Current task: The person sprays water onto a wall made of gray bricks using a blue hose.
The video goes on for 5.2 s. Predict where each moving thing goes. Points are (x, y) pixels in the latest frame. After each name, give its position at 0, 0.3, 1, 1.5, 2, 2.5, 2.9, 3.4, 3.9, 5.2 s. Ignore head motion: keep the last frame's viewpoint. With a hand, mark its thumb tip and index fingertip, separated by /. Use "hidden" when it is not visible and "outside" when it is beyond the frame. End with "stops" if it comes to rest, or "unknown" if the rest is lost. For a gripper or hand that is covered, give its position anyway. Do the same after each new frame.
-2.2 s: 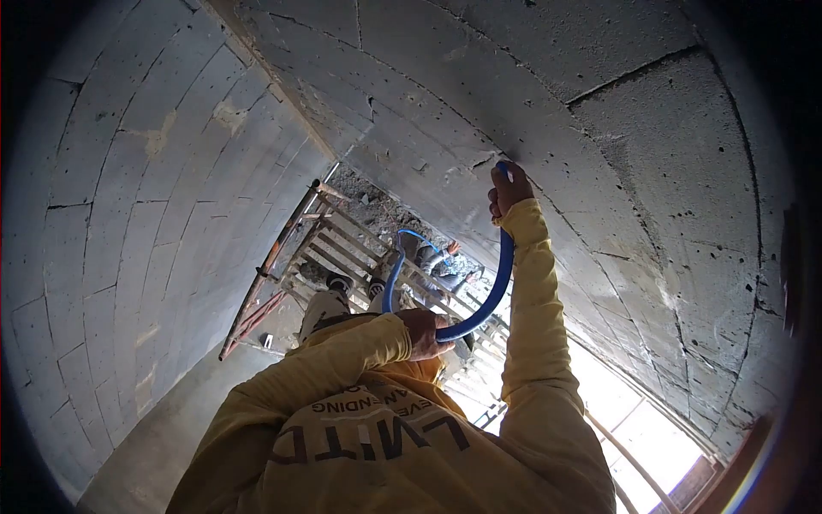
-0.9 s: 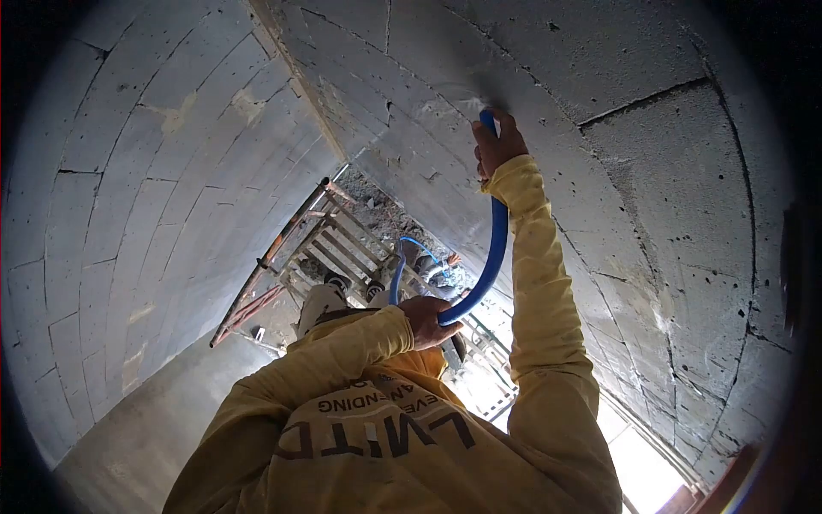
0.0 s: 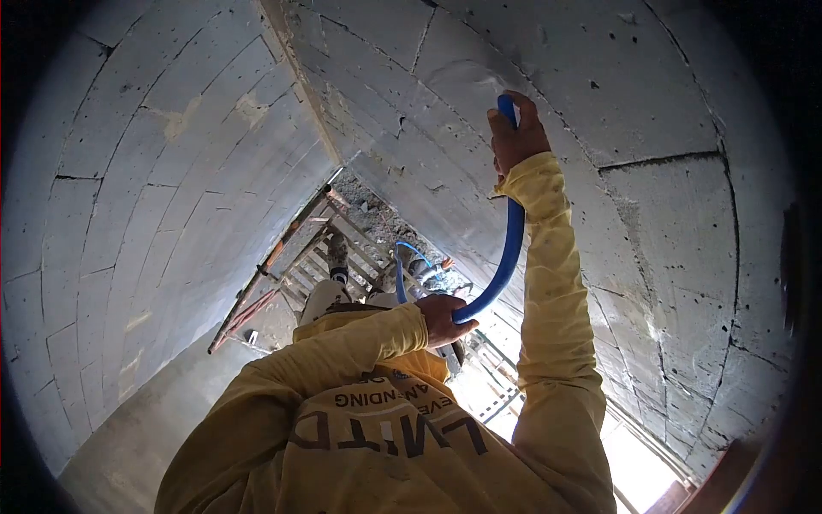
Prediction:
blue hose: (507, 262) (496, 242) (480, 227) (483, 227) (486, 230) (464, 190) (484, 215) (450, 146) (415, 93) (384, 68)
left hand: (477, 325)/(460, 323) (467, 312)/(450, 310) (454, 303)/(438, 304) (446, 311)/(433, 311) (439, 311)/(427, 311) (444, 282)/(429, 286) (441, 308)/(427, 310) (446, 262)/(434, 269) (446, 236)/(437, 247) (435, 218)/(409, 244)
right hand: (494, 114)/(508, 101) (474, 85)/(489, 68) (445, 73)/(466, 62) (451, 79)/(471, 69) (461, 86)/(479, 76) (425, 26)/(450, 19) (448, 73)/(468, 67) outside outside unknown

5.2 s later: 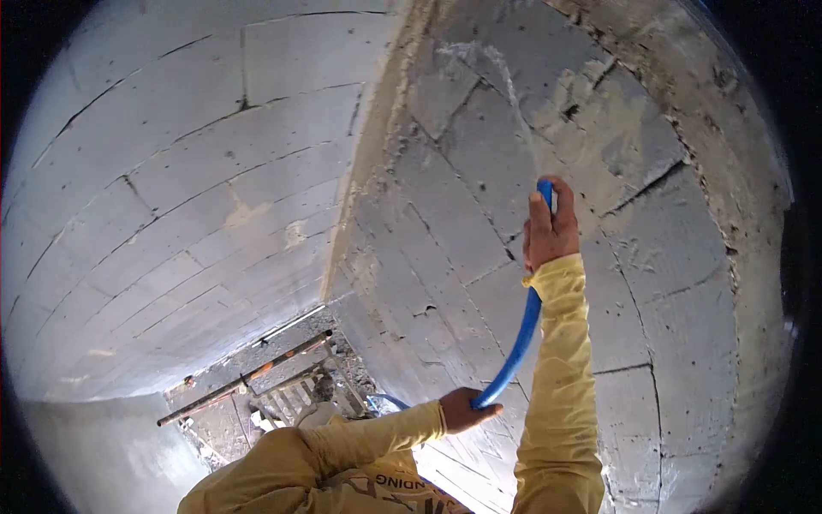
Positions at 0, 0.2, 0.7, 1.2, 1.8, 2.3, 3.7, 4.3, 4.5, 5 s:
blue hose: (521, 344) (512, 357) (484, 360) (485, 384) (487, 413) (479, 421) (468, 439) (385, 425) (380, 417) (344, 426)
left hand: (503, 409)/(477, 419) (495, 424)/(468, 430) (480, 415)/(458, 423) (483, 425)/(454, 435) (491, 436)/(465, 447) (485, 438)/(467, 447) (479, 453)/(459, 460) (430, 425)/(423, 429) (428, 428)/(419, 437) (408, 424)/(399, 438)
right hand: (538, 194)/(542, 185) (500, 223)/(506, 212) (474, 205)/(481, 184) (489, 231)/(498, 200) (460, 302)/(465, 254) (422, 342)/(424, 292) (364, 386)/(361, 337) (211, 400)/(207, 335) (205, 366)/(203, 316) (169, 381)/(167, 325)

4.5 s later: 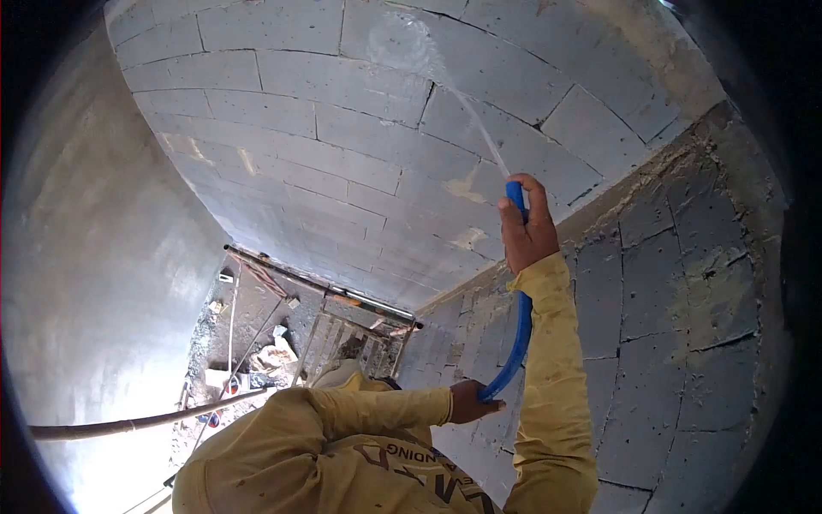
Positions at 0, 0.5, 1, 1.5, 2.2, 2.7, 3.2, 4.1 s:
blue hose: (520, 344) (507, 323) (495, 294) (483, 286) (479, 289) (481, 321) (482, 355) (487, 374)
left hand: (501, 406)/(481, 413) (502, 385)/(476, 396) (495, 360)/(470, 373) (492, 355)/(464, 370) (488, 355)/(462, 370) (491, 374)/(466, 386) (490, 388)/(469, 397) (489, 402)/(465, 408)
right hand: (506, 201)/(516, 185) (502, 178)/(508, 165) (487, 145)/(495, 132) (459, 145)/(467, 130) (437, 151)/(444, 134) (409, 188)/(417, 169) (401, 225)/(408, 203) (423, 252)/(430, 237)

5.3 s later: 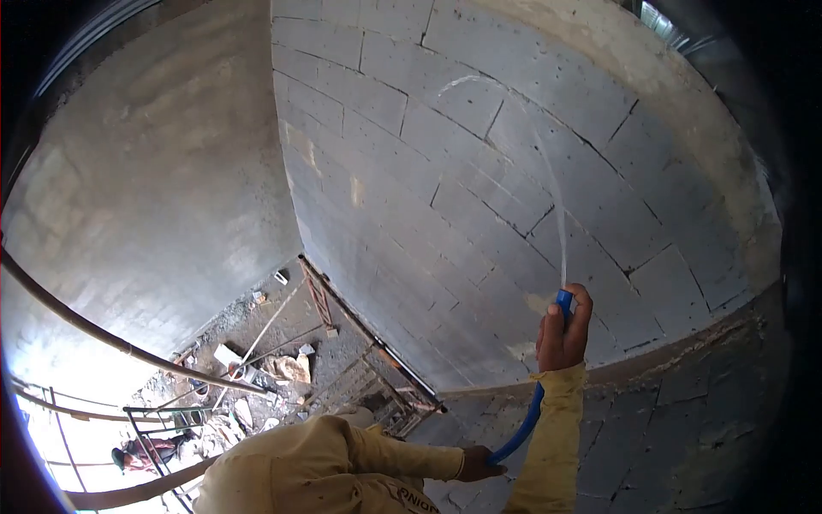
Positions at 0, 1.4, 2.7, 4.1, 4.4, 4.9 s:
blue hose: (530, 418) (512, 394) (501, 432) (484, 374) (475, 370) (467, 367)
left hand: (507, 469)/(481, 473) (501, 452)/(478, 456) (493, 472)/(474, 475) (491, 428)/(467, 439) (486, 424)/(464, 435) (482, 419)/(463, 431)
right hand: (556, 306)/(566, 289) (511, 276)/(521, 256) (477, 298)/(487, 283) (460, 242)/(471, 217) (441, 234)/(454, 210) (427, 226)/(439, 202)

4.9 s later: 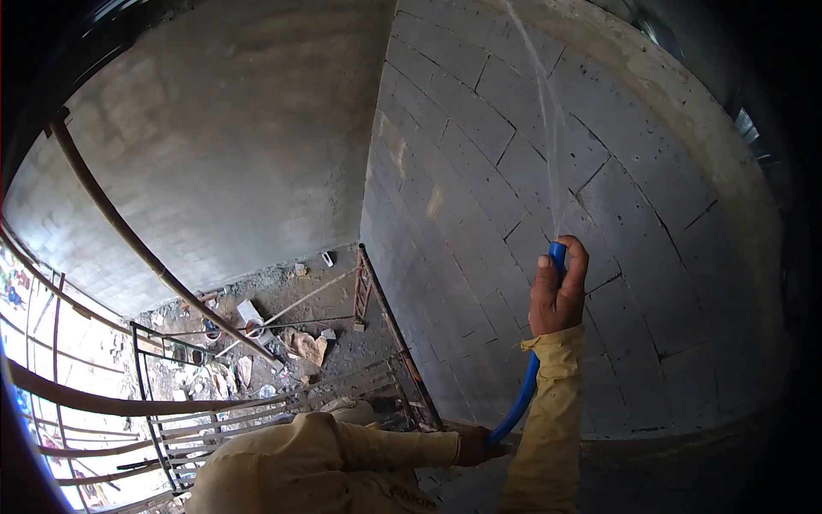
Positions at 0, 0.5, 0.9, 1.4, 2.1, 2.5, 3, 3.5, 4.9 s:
blue hose: (527, 394) (521, 393) (517, 390) (516, 407) (513, 408) (512, 405) (508, 406) (507, 406) (497, 455)
left hand: (510, 449)/(486, 456) (507, 445)/(481, 454) (505, 444)/(481, 452) (503, 461)/(475, 466) (503, 455)/(478, 463) (503, 454)/(480, 460) (498, 453)/(478, 459) (495, 453)/(480, 456) (490, 481)/(473, 481)
right hand: (548, 260)/(558, 242) (543, 254)/(554, 236) (533, 250)/(545, 231) (511, 270)/(523, 254) (513, 266)/(524, 253) (500, 269)/(512, 254) (498, 266)/(510, 251) (495, 268)/(506, 252) (491, 319)/(502, 309)

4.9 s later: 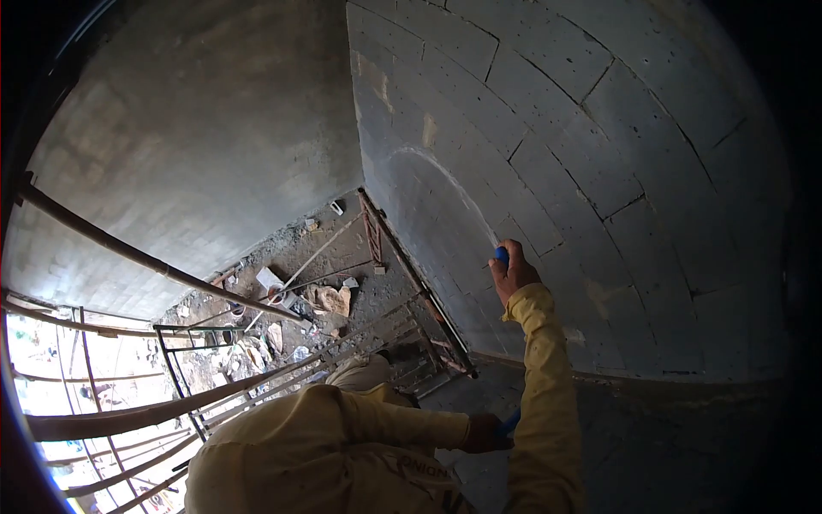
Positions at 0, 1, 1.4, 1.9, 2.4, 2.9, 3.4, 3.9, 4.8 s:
blue hose: (511, 421) (521, 431) (551, 430) (523, 445) (513, 444) (514, 457) (541, 469) (542, 496) outside
left hand: (508, 446)/(492, 443) (511, 456)/(488, 455) (506, 472)/(485, 467) (502, 472)/(479, 467) (502, 466)/(485, 464) (497, 479)/(477, 474) (489, 498)/(469, 488) outside/(466, 505) outside
right hand: (493, 262)/(505, 248) (528, 280)/(541, 269) (586, 307)/(597, 298) (544, 297)/(557, 283) (523, 287)/(537, 271) (554, 311)/(566, 301) (596, 371)/(603, 366) (612, 421)/(615, 420) (601, 478)/(602, 476)

